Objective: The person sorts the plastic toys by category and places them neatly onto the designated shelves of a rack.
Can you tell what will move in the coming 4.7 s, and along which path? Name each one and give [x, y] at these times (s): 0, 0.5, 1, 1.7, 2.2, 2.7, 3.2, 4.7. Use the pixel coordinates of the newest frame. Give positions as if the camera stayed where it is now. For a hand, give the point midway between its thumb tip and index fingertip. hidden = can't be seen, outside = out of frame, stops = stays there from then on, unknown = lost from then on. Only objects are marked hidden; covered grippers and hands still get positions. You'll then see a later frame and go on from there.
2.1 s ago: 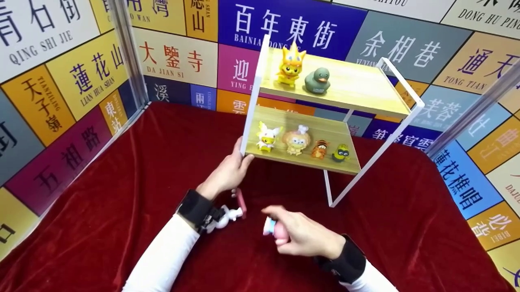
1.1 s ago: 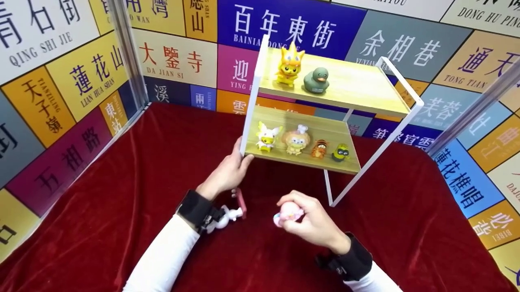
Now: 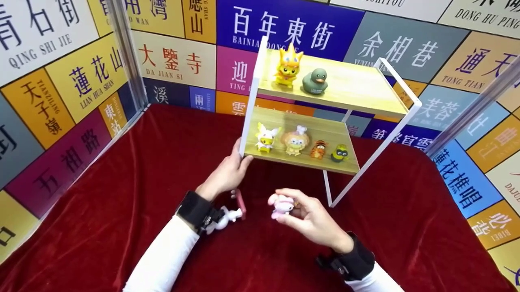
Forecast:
pink hooded character figurine: [282, 206] [290, 198] [349, 144] [372, 78] [357, 81] stops
right hand: [281, 201] [291, 193] [345, 142] [370, 75] [359, 77] [357, 78] [358, 79] [390, 107]

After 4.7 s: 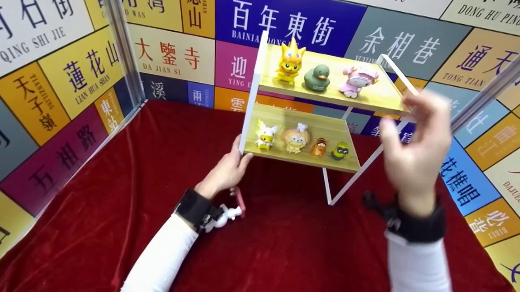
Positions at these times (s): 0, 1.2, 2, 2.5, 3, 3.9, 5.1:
white rabbit toy on pink scooter: [227, 213] [227, 213] [240, 215] [249, 222] [261, 224] [264, 220] [273, 207]
right hand: [394, 105] [242, 223] [254, 219] [261, 223] [264, 221] [261, 221] [271, 192]

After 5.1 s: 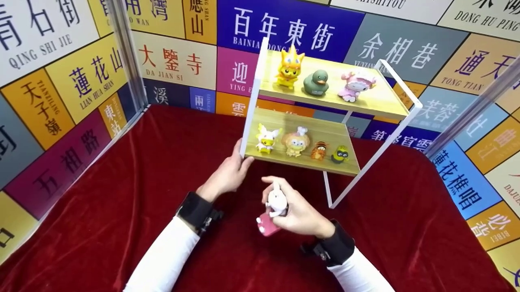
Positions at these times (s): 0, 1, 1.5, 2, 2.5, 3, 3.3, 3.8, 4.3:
white rabbit toy on pink scooter: [274, 210] [278, 212] [273, 210] [285, 200] [383, 130] [426, 56] [410, 56] [396, 66] [391, 71]
right hand: [272, 195] [273, 197] [270, 192] [289, 176] [394, 98] [447, 12] [430, 19] [413, 34] [404, 43]

